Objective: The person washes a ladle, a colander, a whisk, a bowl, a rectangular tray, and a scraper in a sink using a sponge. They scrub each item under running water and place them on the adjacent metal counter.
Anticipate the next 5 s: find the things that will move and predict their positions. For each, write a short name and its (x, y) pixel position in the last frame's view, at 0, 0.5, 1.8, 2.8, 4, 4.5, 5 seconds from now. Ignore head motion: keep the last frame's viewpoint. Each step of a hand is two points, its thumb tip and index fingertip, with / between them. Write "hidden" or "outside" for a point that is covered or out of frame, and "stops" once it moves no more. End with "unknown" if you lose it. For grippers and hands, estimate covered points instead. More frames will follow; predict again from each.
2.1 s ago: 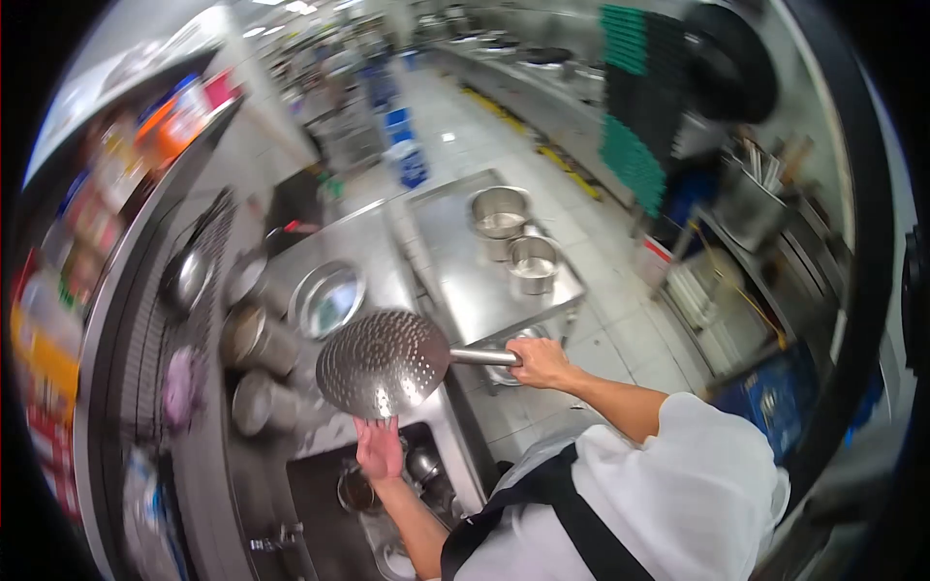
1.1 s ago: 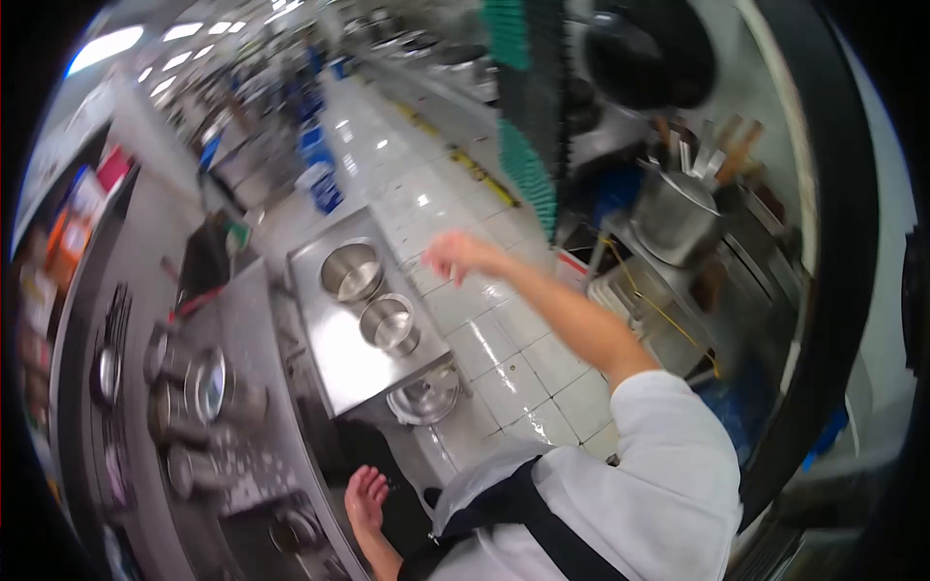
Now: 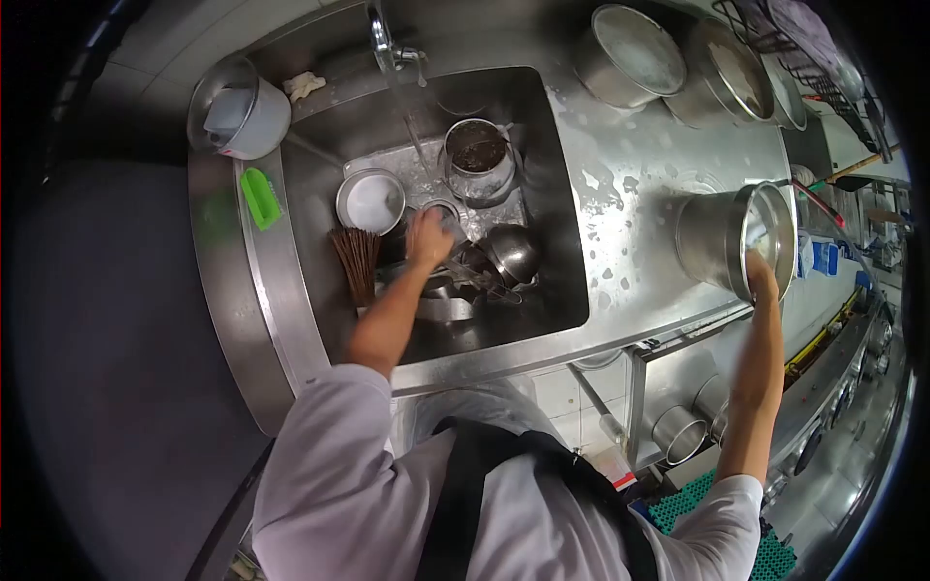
rectangular steel tray: (425, 251) (420, 237) (423, 194) (404, 165) (387, 224) (430, 161) (419, 152)
blue and green sponge: hidden (773, 271) (424, 107) (487, 156) (427, 139) (451, 237) (786, 217)
left hand: (446, 226)/(438, 218) (422, 247)/(416, 233) (373, 141)/(403, 130) (389, 148)/(394, 146) (406, 174)/(442, 171) (404, 137)/(455, 135) (420, 185)/(425, 114)
right hand: (733, 247)/(730, 252) (779, 286)/(785, 256) (401, 125)/(421, 99) (468, 164)/(471, 154) (438, 153)/(438, 137) (472, 256)/(463, 246) (774, 235)/(786, 224)

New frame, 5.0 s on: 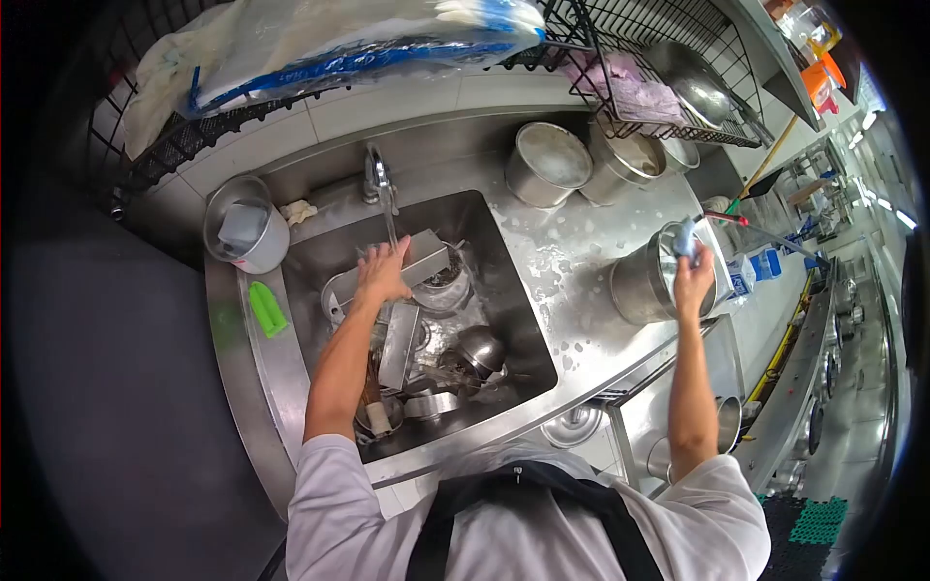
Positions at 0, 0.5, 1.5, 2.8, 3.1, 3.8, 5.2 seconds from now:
rectangular steel tray: (403, 267) (397, 265) (463, 313) (658, 395) (658, 395) hidden hidden
rectangular steel tray: (398, 344) (398, 344) (398, 344) (462, 277) (436, 242) (431, 255) (439, 280)
blue and green sponge: (686, 240) hidden hidden hidden hidden (481, 234) (394, 246)
left hand: (405, 294)/(404, 237) (390, 273)/(386, 260) (426, 326)/(428, 328) (376, 301)/(415, 285) (381, 276)/(402, 269) (386, 274)/(406, 276) (397, 286)/(406, 277)
right hand: (681, 257)/(687, 245) (446, 261)/(449, 245) (468, 297)/(461, 326) (710, 311)/(714, 306) (648, 293)/(645, 281) (491, 263)/(476, 217) (382, 268)/(389, 240)

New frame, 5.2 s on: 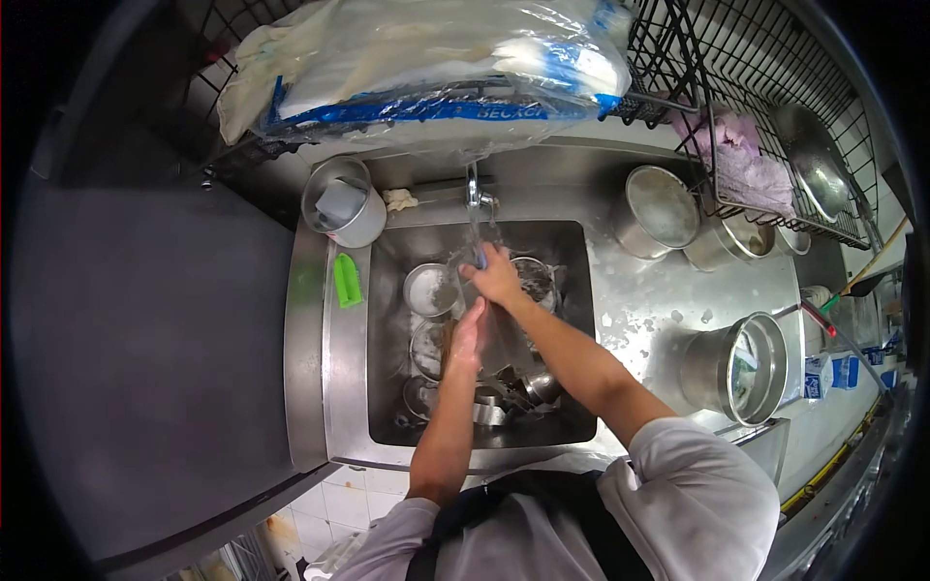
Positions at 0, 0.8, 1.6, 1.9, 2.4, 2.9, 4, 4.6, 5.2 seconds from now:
rectangular steel tray: (491, 320) (460, 299) (497, 323) (472, 312) (479, 314) (485, 273) (472, 279) (504, 272) (466, 271)
blue and green sponge: (480, 260) (485, 310) (470, 259) (471, 308) (482, 308) (493, 307) (484, 334) (731, 342) (739, 384)
left hand: (473, 298)/(485, 291) (466, 317)/(458, 297) (475, 297)/(491, 294) (459, 290)/(476, 285) (466, 291)/(481, 290) (459, 276)/(496, 269) (452, 268)/(492, 256) (497, 296)/(486, 256) (481, 282)/(465, 259)
right hand: (461, 279)/(477, 252) (477, 319)/(485, 281) (478, 278)/(479, 248) (484, 328)/(470, 299) (495, 316)/(487, 304) (507, 335)/(501, 322) (493, 329)/(487, 321) (728, 362)/(742, 333) (584, 283)/(584, 273)

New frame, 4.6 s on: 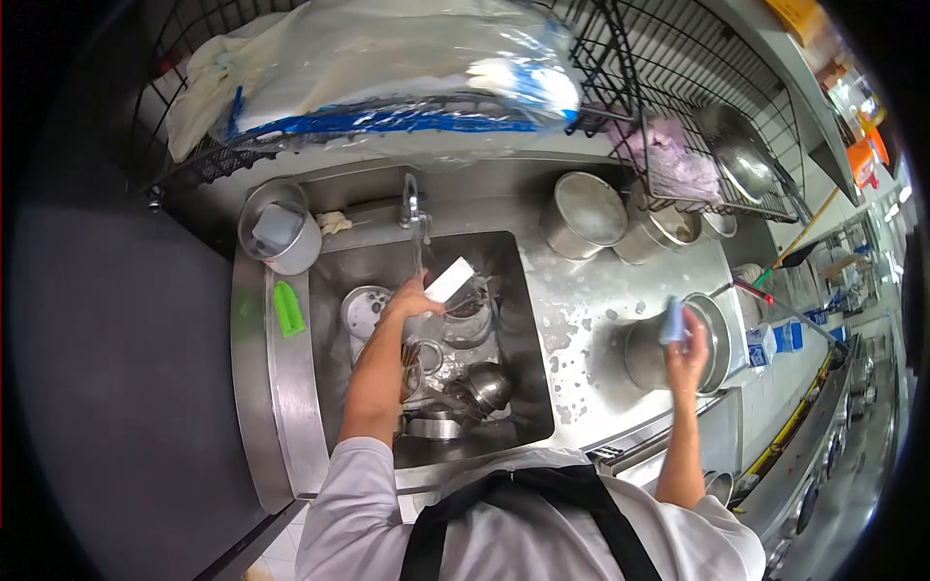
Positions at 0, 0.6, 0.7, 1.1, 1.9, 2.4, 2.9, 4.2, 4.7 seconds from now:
rectangular steel tray: (442, 286) (407, 289) (404, 290) (410, 303) (389, 293) (517, 330) (677, 489) stops
blue and green sponge: (673, 322) (685, 361) stops
bamboo pot brush: (393, 375) (393, 375) (393, 375) (393, 375) (370, 385) (400, 375) (477, 346) (424, 279) (422, 295)
left hand: (439, 310)/(422, 273) (423, 297)/(404, 277) (404, 296)/(399, 289) (393, 303)/(401, 293) (406, 355)/(397, 356) (409, 400)/(405, 398) (444, 308)/(455, 313) (389, 261)/(398, 257) (393, 275)/(405, 271)
right hand: (673, 340)/(682, 312) (527, 287)/(525, 277) (452, 283)/(451, 269) (393, 255)/(407, 251) (409, 294)/(407, 265) (564, 355)/(555, 323) (648, 504)/(669, 507) (696, 527)/(691, 534) (689, 444)/(688, 441)

